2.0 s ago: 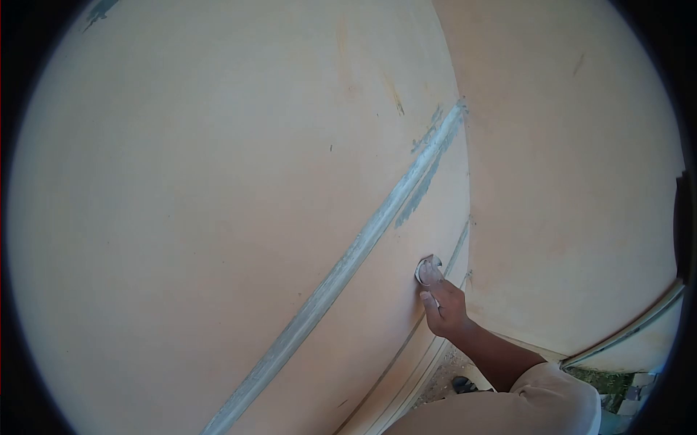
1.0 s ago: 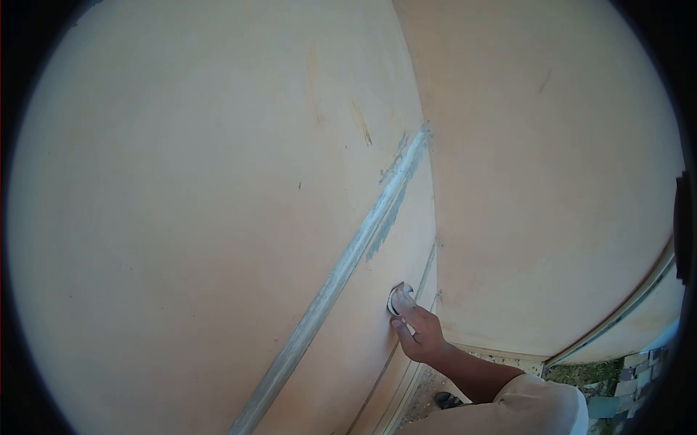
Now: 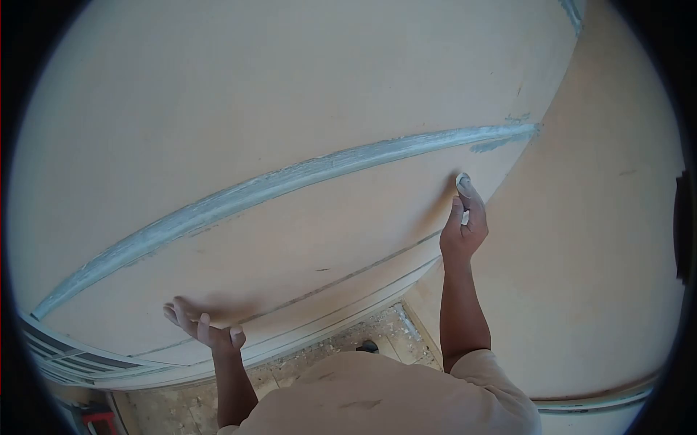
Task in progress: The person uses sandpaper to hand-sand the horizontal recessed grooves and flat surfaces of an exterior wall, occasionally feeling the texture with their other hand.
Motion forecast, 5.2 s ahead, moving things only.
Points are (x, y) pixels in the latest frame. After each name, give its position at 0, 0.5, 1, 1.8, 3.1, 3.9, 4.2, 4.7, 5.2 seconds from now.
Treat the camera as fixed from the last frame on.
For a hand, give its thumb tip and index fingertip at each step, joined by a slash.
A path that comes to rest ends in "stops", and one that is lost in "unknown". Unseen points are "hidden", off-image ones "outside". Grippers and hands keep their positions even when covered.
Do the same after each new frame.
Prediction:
folded maroon sandpaper with printed backing: (463, 191) (289, 191) (141, 251) (118, 260) (88, 279) (137, 309) (176, 315) (331, 172) (334, 173)
left hand: (234, 328)/(200, 312) (206, 390)/(179, 388) (194, 423)/(174, 422) (203, 417)/(185, 416) (198, 417)/(188, 415) (200, 420)/(191, 419) (206, 410)/(198, 408) (243, 387)/(237, 384) (262, 360)/(259, 356)
right hand: (454, 198)/(456, 182) (301, 206)/(277, 202) (155, 258)/(141, 260) (130, 266)/(116, 265) (99, 289)/(90, 290) (133, 304)/(126, 286) (171, 304)/(164, 289) (334, 192)/(319, 187) (326, 210)/(311, 188)

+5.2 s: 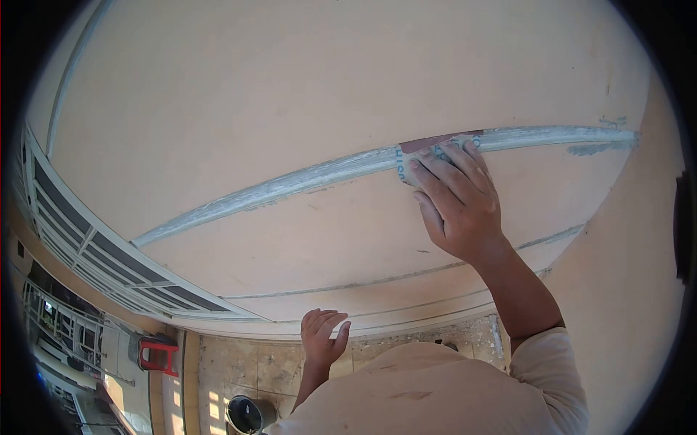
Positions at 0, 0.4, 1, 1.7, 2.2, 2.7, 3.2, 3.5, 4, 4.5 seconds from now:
folded maroon sandpaper with printed backing: (438, 154) (438, 155) (436, 153) (442, 250) (437, 250) (419, 258) (386, 276) (369, 278) (292, 255) (291, 209)
left hand: (346, 322)/(344, 317) (344, 320)/(342, 314) (327, 310)/(321, 303) (427, 277)/(416, 231) (424, 277)/(416, 230) (391, 255)/(379, 224) (389, 283)/(382, 263) (368, 286)/(365, 276) (288, 267)/(283, 262) (282, 223)/(289, 211)
right hand: (430, 187)/(417, 164) (434, 184)/(419, 163) (438, 182)/(420, 166) (455, 258)/(441, 240) (448, 251)/(442, 235) (428, 256)/(419, 241) (410, 270)/(397, 263) (390, 280)/(378, 272) (410, 256)/(402, 213) (413, 261)/(407, 225)

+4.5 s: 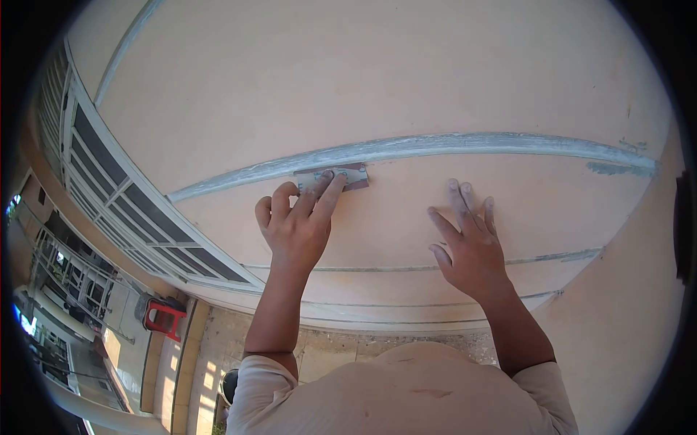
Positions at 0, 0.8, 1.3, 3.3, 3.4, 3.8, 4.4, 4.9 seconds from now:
folded maroon sandpaper with printed backing: (333, 179) (368, 216) (312, 235) hidden hidden hidden (315, 240) (300, 203)
left hand: (323, 191)/(331, 181) (358, 230)/(361, 235) (328, 257)/(313, 239) unknown
right hand: (436, 247)/(435, 212) (443, 246)/(441, 212) (492, 244)/(536, 197) unknown

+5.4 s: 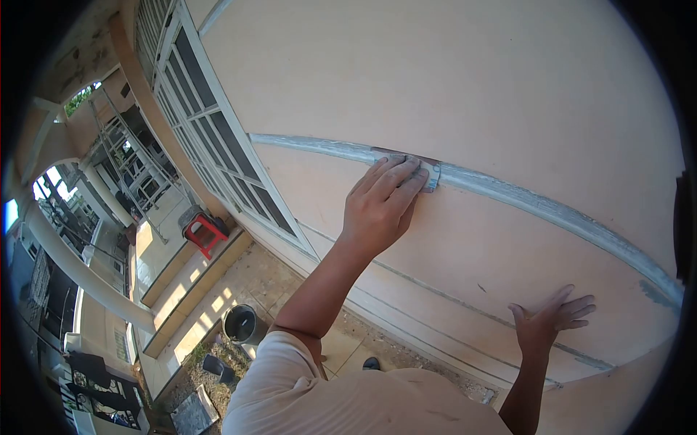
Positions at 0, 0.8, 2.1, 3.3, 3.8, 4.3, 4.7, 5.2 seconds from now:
folded maroon sandpaper with printed backing: (408, 170) (444, 176) (279, 139) (288, 142) (302, 144) (320, 150) stops
left hand: (415, 185)/(424, 171) (457, 202)/(457, 183) (282, 147)/(280, 140) (289, 149)/(287, 144) (311, 152)/(307, 145) (326, 161)/(324, 152) (316, 157)/(314, 148) (319, 159)/(318, 151)
right hand: (519, 304)/(574, 285) (522, 303)/(580, 285) (486, 230)/(545, 226) (484, 233)/(543, 228) (494, 236)/(543, 225) (396, 157)/(403, 107) stops

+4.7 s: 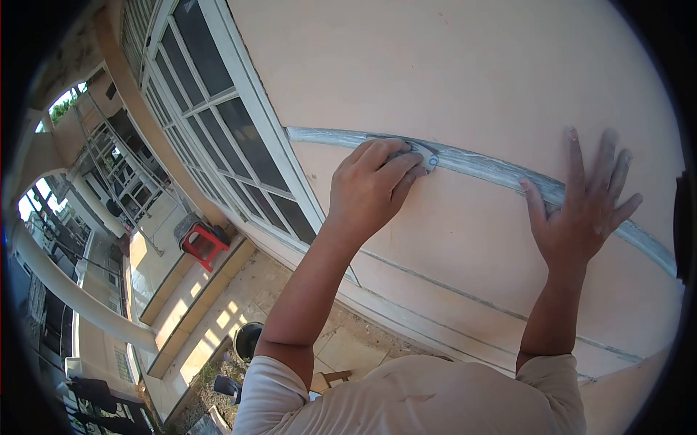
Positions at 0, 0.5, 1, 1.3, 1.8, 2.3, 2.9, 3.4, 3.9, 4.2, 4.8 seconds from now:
folded maroon sandpaper with printed backing: (406, 154) (415, 156) (436, 161) (373, 150) (341, 166) (361, 149) (363, 149) (347, 148) (342, 145) (270, 179) (279, 229)
left hand: (413, 168)/(414, 155) (421, 171)/(421, 160) (434, 171)/(438, 165) (373, 159)/(379, 149) (341, 172)/(346, 160) (357, 156)/(362, 144) (369, 159)/(370, 141) (367, 158)/(365, 141) (361, 154)/(357, 138) (274, 182)/(268, 167) (282, 230)/(273, 217)

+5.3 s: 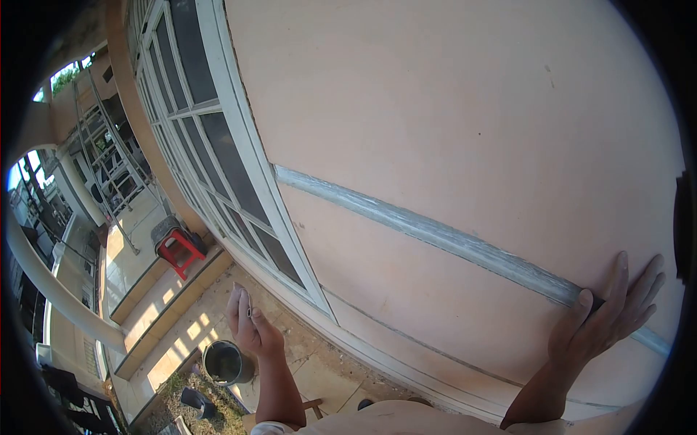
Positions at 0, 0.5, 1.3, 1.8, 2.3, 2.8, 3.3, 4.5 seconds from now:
folded maroon sandpaper with printed backing: (246, 303) (243, 318) (248, 318) (253, 312) (256, 310) (260, 308) (287, 188) (312, 187)
left hand: (252, 309)/(241, 291) (248, 320)/(238, 305) (255, 318)/(246, 304) (261, 315)/(252, 303) (263, 313)/(256, 301) (269, 312)/(261, 300) (294, 199)/(286, 179) (318, 198)/(315, 185)

